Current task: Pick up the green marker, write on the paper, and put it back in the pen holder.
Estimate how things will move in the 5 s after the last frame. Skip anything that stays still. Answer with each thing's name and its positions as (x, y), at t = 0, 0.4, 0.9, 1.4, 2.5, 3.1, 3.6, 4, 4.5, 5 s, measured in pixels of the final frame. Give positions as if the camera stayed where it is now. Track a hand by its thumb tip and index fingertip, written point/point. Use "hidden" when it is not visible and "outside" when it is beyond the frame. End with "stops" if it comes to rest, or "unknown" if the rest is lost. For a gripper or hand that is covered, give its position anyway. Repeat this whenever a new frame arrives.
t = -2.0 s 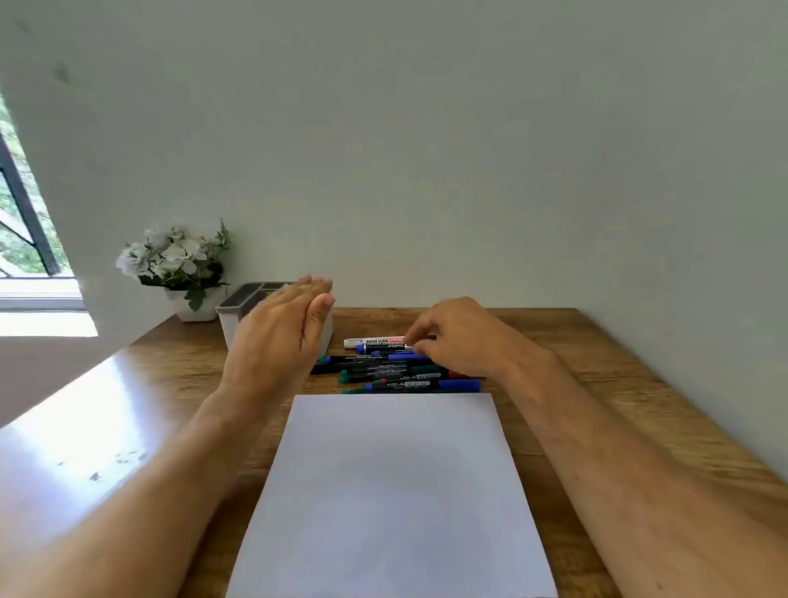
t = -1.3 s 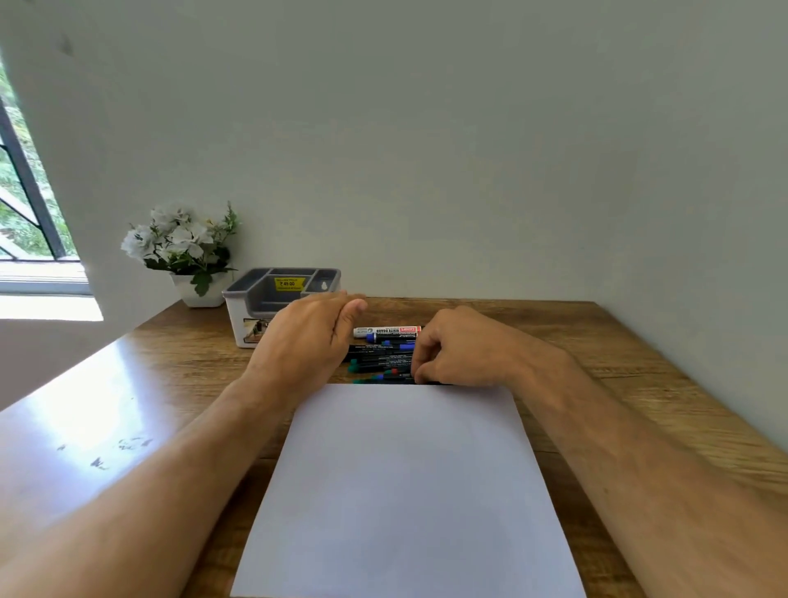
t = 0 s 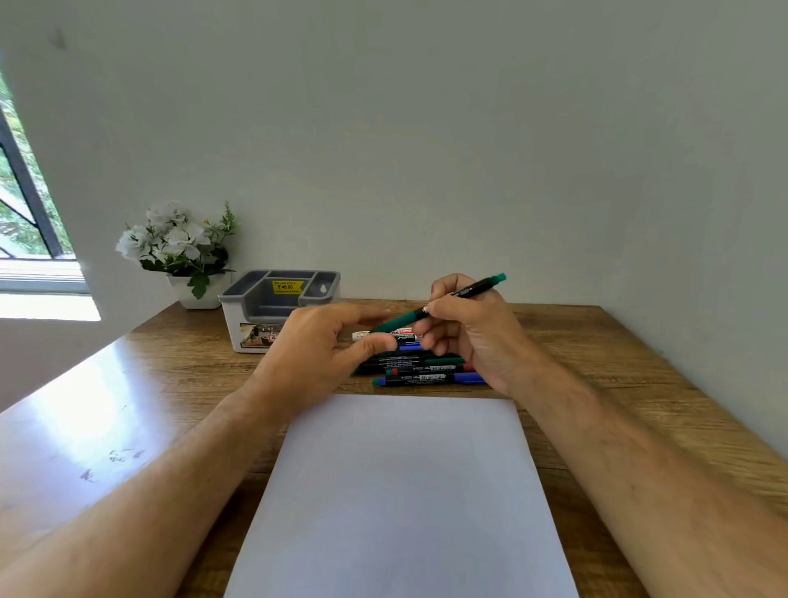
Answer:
green marker: (448, 300) (424, 303) (394, 328) (384, 315) (395, 373) (358, 349) (376, 351) (383, 357) (369, 346) (371, 346)
green marker cap: (396, 323) (378, 313) (378, 317) (369, 307) (319, 362) hidden hidden hidden hidden hidden
white sheet of paper: (404, 481) (404, 481) (404, 481) (404, 481) (421, 472) (417, 462) stops
left hand: (392, 333)/(388, 305) (363, 317)/(373, 304) (362, 306)/(372, 298) (351, 302)/(368, 294) (343, 392)/(343, 387) (335, 417)/(314, 411) (321, 403)/(325, 389) (321, 395)/(324, 392) stops
right hand: (424, 310)/(430, 302) (432, 306)/(434, 299) (391, 322)/(385, 335) (383, 305)/(386, 346) (389, 433)/(411, 397) (351, 348)/(354, 313) (329, 345)/(326, 370) (333, 377)/(328, 386) (322, 377)/(336, 393) (325, 374)/(340, 391)

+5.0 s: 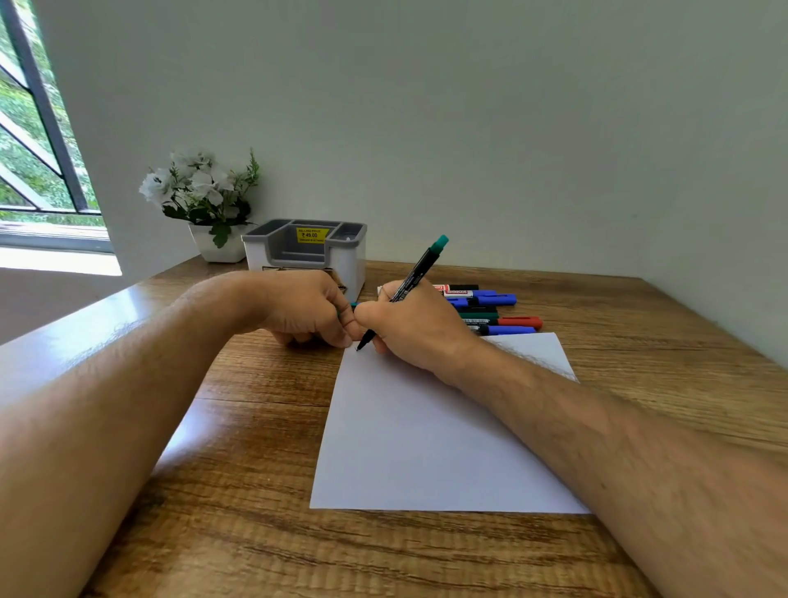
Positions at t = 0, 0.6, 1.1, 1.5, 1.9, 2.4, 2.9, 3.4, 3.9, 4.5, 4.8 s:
green marker: (406, 287) (407, 286) (402, 290) (408, 287) (408, 286) (406, 290) (448, 254) (477, 258) (466, 257) (443, 263) (430, 254)
green marker cap: hidden hidden hidden hidden hidden hidden (339, 297) (363, 259) (363, 254) (373, 245) (368, 242)
left hand: (350, 342)/(357, 344) (350, 341)/(358, 342) (349, 339)/(355, 342) (348, 339)/(356, 341) (348, 340)/(355, 340) (348, 341)/(353, 342) (352, 325)/(365, 328) (358, 272)/(393, 258) (365, 237)/(382, 222) (365, 227)/(384, 223) (363, 221)/(376, 225)
right hand: (355, 315)/(372, 331) (356, 315)/(373, 329) (355, 312)/(364, 331) (360, 310)/(372, 325) (361, 310)/(373, 327) (360, 310)/(371, 325) (394, 261)/(401, 267) (429, 254)/(428, 253) (437, 240)/(427, 237) (419, 244)/(419, 253) (407, 247)/(403, 240)

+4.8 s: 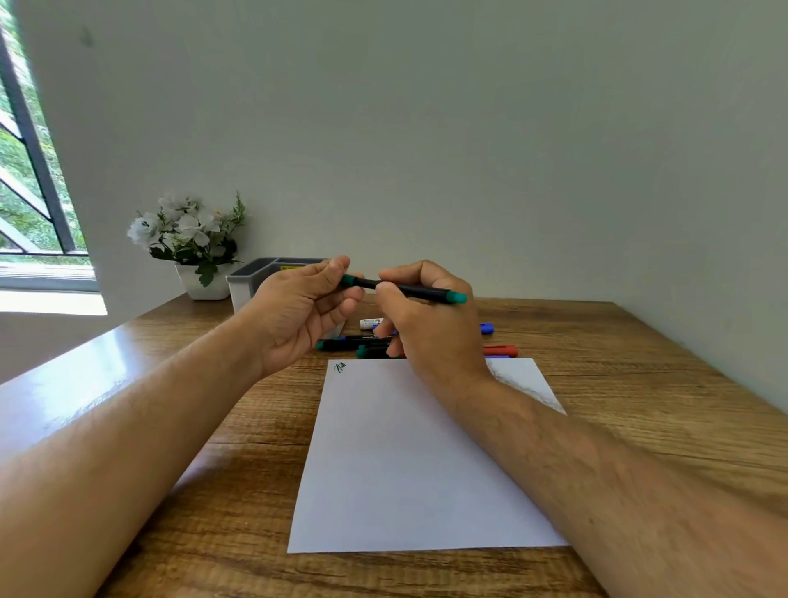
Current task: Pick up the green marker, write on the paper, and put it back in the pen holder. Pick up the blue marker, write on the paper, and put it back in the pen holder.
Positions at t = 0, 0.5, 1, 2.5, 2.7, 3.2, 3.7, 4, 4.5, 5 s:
green marker: (406, 291) (372, 283) (375, 276) (325, 207) (283, 140) (334, 218) (342, 239) stops
green marker cap: (347, 281) (342, 271) (338, 263) (316, 196) (291, 152) (328, 208) (338, 235) stops
left hand: (342, 261)/(356, 264) (330, 263)/(328, 250) (321, 247)/(320, 248) (322, 188)/(311, 171) (301, 148)/(288, 128) (341, 210)/(328, 199) (345, 230)/(321, 218) (335, 239)/(327, 229) (389, 324)/(394, 316) (419, 372)/(405, 352)
right hand: (383, 286)/(379, 280) (385, 286)/(368, 268) (379, 286)/(373, 281) (363, 316)/(370, 292) (372, 319)/(377, 289) (361, 321)/(363, 298) (355, 321)/(355, 306) (364, 316)/(359, 309) (443, 322)/(418, 311) (450, 348)/(426, 346)

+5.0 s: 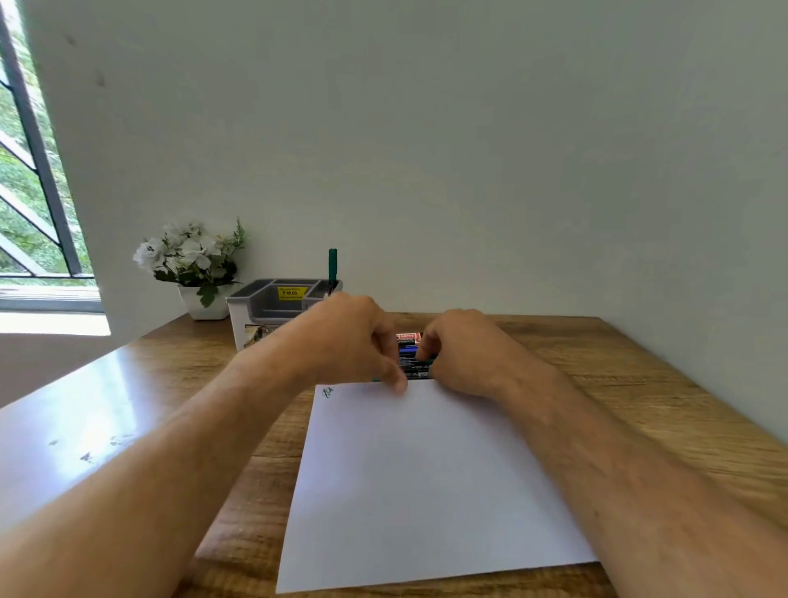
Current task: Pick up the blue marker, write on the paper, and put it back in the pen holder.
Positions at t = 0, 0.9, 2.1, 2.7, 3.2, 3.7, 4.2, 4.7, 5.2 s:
blue marker: hidden hidden (402, 292) (402, 333) (395, 307) (399, 317) (396, 338) (388, 348) (403, 328)
blue marker cap: hidden hidden (368, 287) (375, 295) (374, 285) (352, 280) (333, 338) (333, 369) (325, 366)
white sheet of paper: (425, 464) (426, 461) (428, 451) (428, 451) (428, 451) (428, 451) (424, 446) (429, 443) (423, 443)
left hand: (407, 386)/(394, 367) (408, 413)/(390, 390) (349, 287)/(363, 279) (362, 268)/(377, 278) (360, 273)/(379, 271) (337, 260)/(352, 264) (336, 377)/(337, 362) (339, 407)/(340, 389) (337, 408)/(333, 387)
right hand: (437, 363)/(415, 361) (409, 372)/(402, 360) (407, 301)/(423, 297) (378, 315)/(367, 330) (386, 292)/(377, 334) (389, 295)/(394, 349) (366, 345)/(390, 372) (383, 325)/(357, 316) (359, 343)/(350, 355)

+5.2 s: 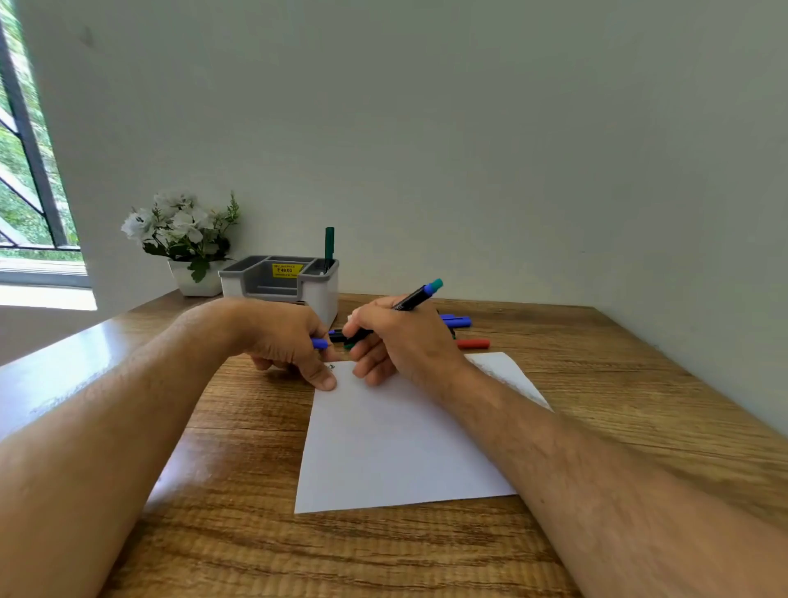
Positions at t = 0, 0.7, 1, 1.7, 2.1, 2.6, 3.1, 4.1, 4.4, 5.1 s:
blue marker: (401, 307) (390, 321) (391, 319) (391, 321) (390, 321) (434, 291) (422, 284) (380, 277) (365, 282) (373, 277)
blue marker cap: (320, 344) (320, 340) (320, 339) (320, 339) (320, 339) (317, 282) (335, 269) (344, 263) (334, 257) (347, 256)
left hand: (332, 386)/(328, 365) (329, 380)/(331, 367) (330, 379)/(332, 367) (329, 378)/(332, 367) (329, 380)/(332, 369) (329, 254)/(333, 277) (330, 246)/(341, 253) (334, 255)/(343, 253) (324, 240)/(323, 234) (335, 246)/(335, 236)
right hand: (356, 320)/(346, 332) (348, 336)/(360, 348) (348, 338)/(364, 349) (351, 338)/(364, 349) (350, 335)/(360, 347) (390, 295)/(398, 297) (402, 272)/(403, 280) (393, 271)/(365, 261) (372, 285)/(366, 278) (381, 275)/(375, 282)

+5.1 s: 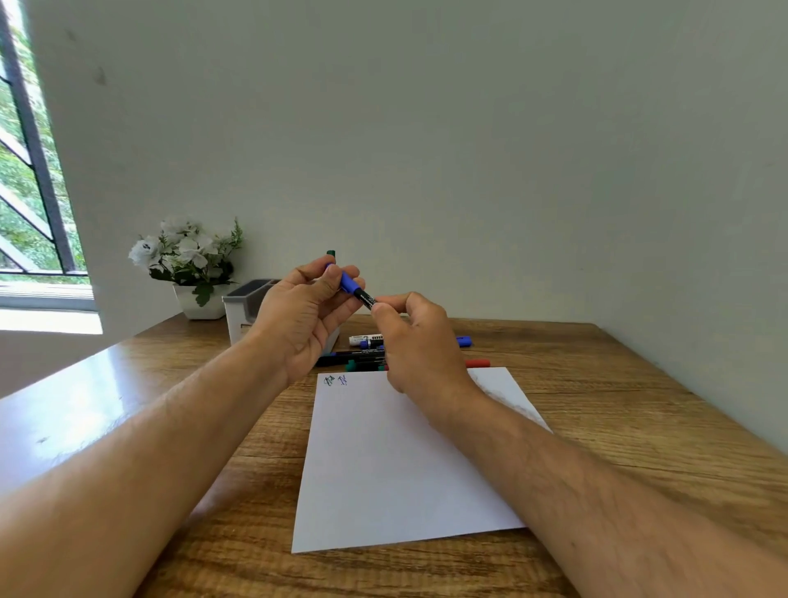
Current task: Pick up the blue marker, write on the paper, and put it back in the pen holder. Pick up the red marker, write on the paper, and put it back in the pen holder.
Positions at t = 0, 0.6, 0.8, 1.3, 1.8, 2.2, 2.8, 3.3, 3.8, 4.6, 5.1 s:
blue marker: (371, 303) (324, 284) (298, 272) (296, 248) (322, 269) (329, 279) stops
blue marker cap: (346, 282) (285, 249) (258, 239) (272, 214) (321, 257) (329, 264) stops
red marker: (474, 364) (474, 364) (474, 364) (474, 364) (474, 364) (474, 364) (474, 364) (474, 364) (474, 364) (474, 364) (415, 327)
left hand: (335, 271)/(335, 261) (311, 262)/(285, 232) (290, 254)/(256, 219) (296, 230)/(272, 190) (331, 269)/(311, 232) (341, 264)/(309, 243) (367, 325)/(371, 326) (413, 380)/(387, 349) (402, 434)/(386, 394) (384, 314)/(373, 331) (397, 332)/(373, 330)
right hand: (380, 300)/(373, 307) (382, 293)/(370, 313) (365, 311)/(361, 338) (360, 334)/(362, 358) (359, 338)/(361, 357) (363, 335)/(366, 355) (412, 325)/(404, 335) (454, 355)/(439, 351) (441, 366)/(433, 359) (437, 360)/(432, 359) (426, 322)/(413, 312)

